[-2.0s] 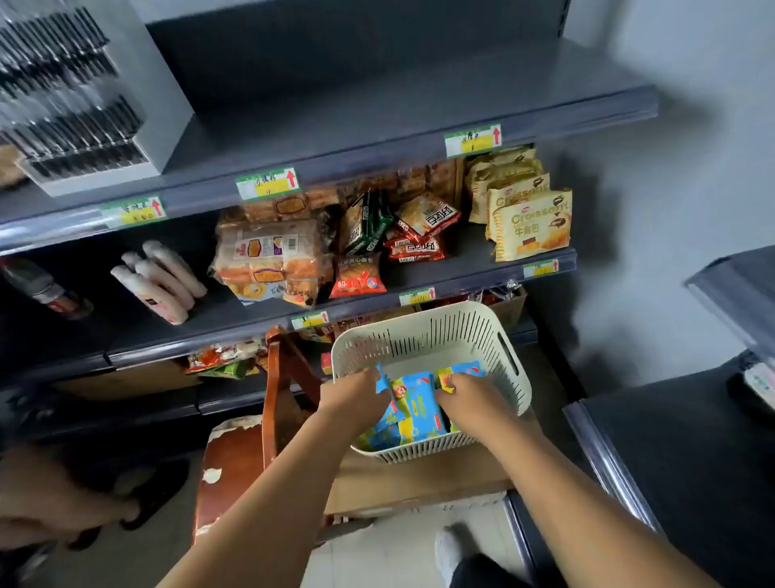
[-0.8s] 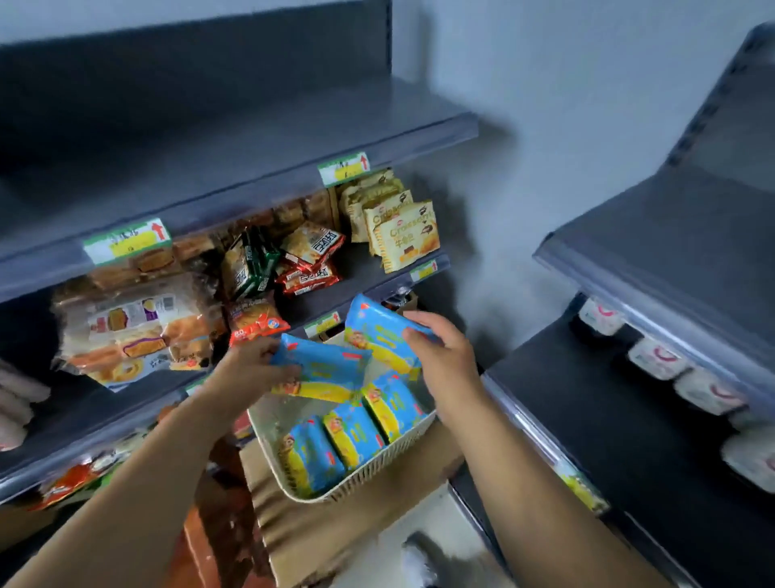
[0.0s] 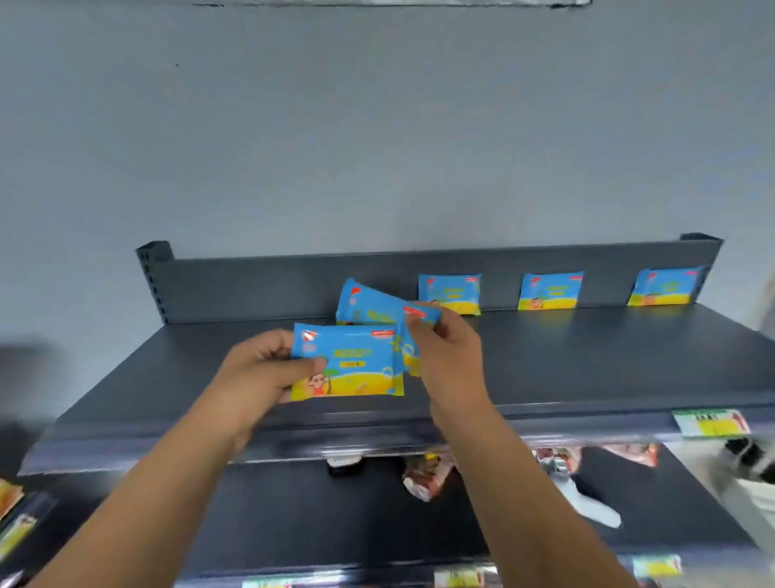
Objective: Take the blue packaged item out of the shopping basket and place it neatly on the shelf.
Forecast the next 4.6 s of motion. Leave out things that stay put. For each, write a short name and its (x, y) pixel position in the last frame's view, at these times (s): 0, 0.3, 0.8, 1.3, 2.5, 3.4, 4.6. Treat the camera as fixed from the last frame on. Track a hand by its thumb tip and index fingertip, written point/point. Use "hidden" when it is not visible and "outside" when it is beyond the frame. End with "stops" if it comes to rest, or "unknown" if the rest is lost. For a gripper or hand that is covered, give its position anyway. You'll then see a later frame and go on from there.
blue and yellow wipes pack: (348, 361) (468, 309) (463, 298) (456, 307) hidden hidden hidden
blue and yellow wipes pack: (385, 313) (516, 262) (510, 241) (471, 277) (480, 286) hidden hidden
left hand: (321, 367)/(321, 350) (453, 314)/(446, 303) (446, 297)/(440, 294) (436, 301)/(424, 301) (392, 266)/(362, 246) outside outside
right hand: (411, 320)/(405, 320) (527, 257)/(525, 255) (522, 236)/(519, 230) (485, 270)/(481, 264) (399, 260)/(404, 239) outside outside

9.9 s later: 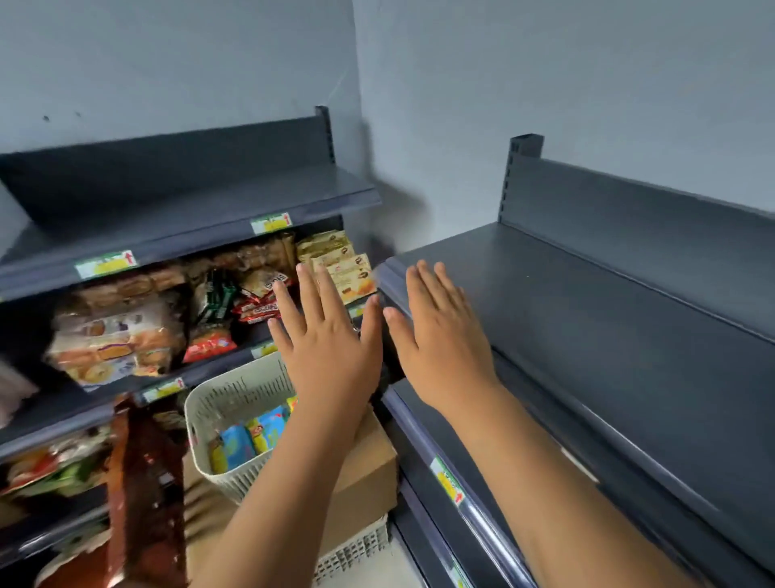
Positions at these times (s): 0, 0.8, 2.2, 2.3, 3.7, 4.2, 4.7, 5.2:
blue and yellow wipes pack: hidden hidden (264, 433) (265, 430) (426, 320) outside outside outside
blue and yellow wipes pack: hidden hidden (297, 429) (297, 425) (495, 296) outside outside outside
left hand: (371, 299)/(317, 268) (242, 349)/(211, 344) (264, 413)/(259, 410) (263, 413)/(256, 410) (408, 299)/(405, 298) outside outside outside
right hand: (391, 303)/(413, 261) (255, 347)/(269, 324) (293, 411)/(293, 406) (292, 411)/(292, 406) (505, 309)/(508, 292) outside outside outside

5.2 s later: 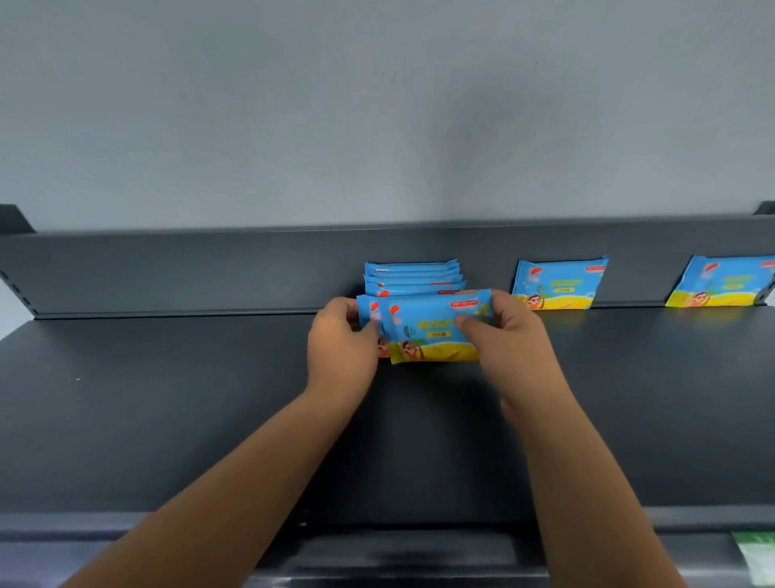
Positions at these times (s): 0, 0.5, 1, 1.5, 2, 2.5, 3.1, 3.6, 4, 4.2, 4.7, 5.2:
blue and yellow wipes pack: (437, 326) (427, 331) (422, 332) (442, 328) (442, 328) hidden hidden hidden hidden hidden hidden hidden
left hand: (371, 319)/(371, 309) (382, 317)/(375, 313) (374, 326)/(374, 310) (314, 296)/(283, 263) outside outside outside outside outside outside outside outside
right hand: (459, 316)/(455, 298) (456, 315)/(469, 305) (445, 317)/(467, 306) (342, 296)/(364, 260) outside outside outside outside outside outside outside outside

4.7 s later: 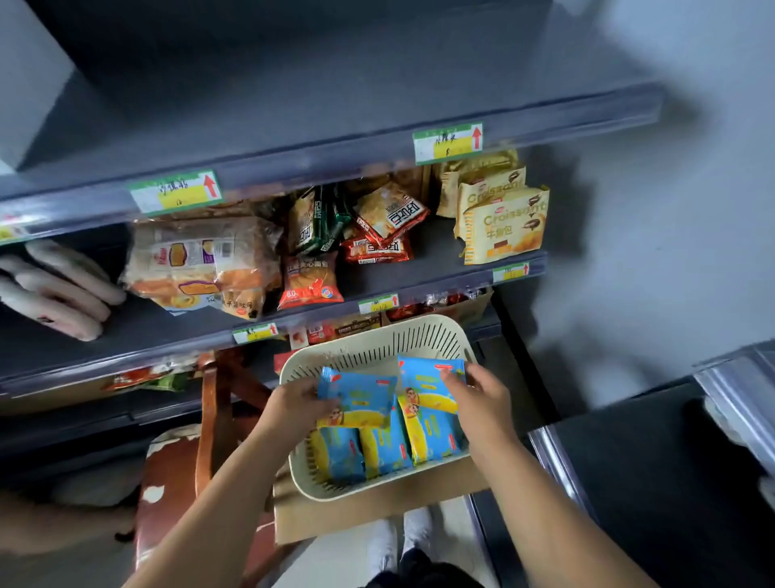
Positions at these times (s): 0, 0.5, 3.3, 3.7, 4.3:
blue and yellow wipes pack: (356, 398) (399, 341) hidden hidden hidden
blue and yellow wipes pack: (430, 383) (506, 314) hidden hidden hidden
left hand: (336, 403)/(334, 397) (372, 348)/(374, 341) unknown
right hand: (443, 371)/(444, 372) (544, 297)/(539, 300) unknown

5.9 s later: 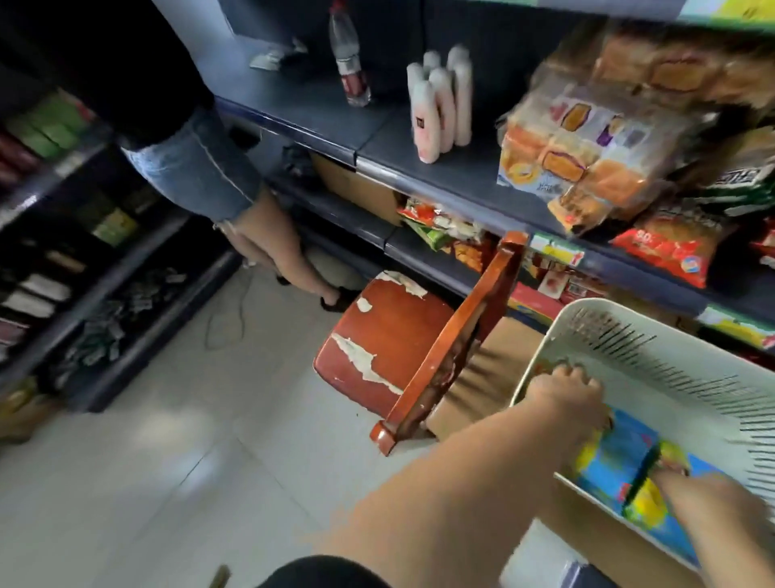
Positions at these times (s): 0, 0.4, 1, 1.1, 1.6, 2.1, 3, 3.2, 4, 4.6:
blue and yellow wipes pack: hidden (563, 433) (619, 401) (650, 400) outside hidden hidden hidden hidden hidden
blue and yellow wipes pack: (668, 491) (690, 485) (734, 473) outside hidden hidden hidden hidden hidden hidden

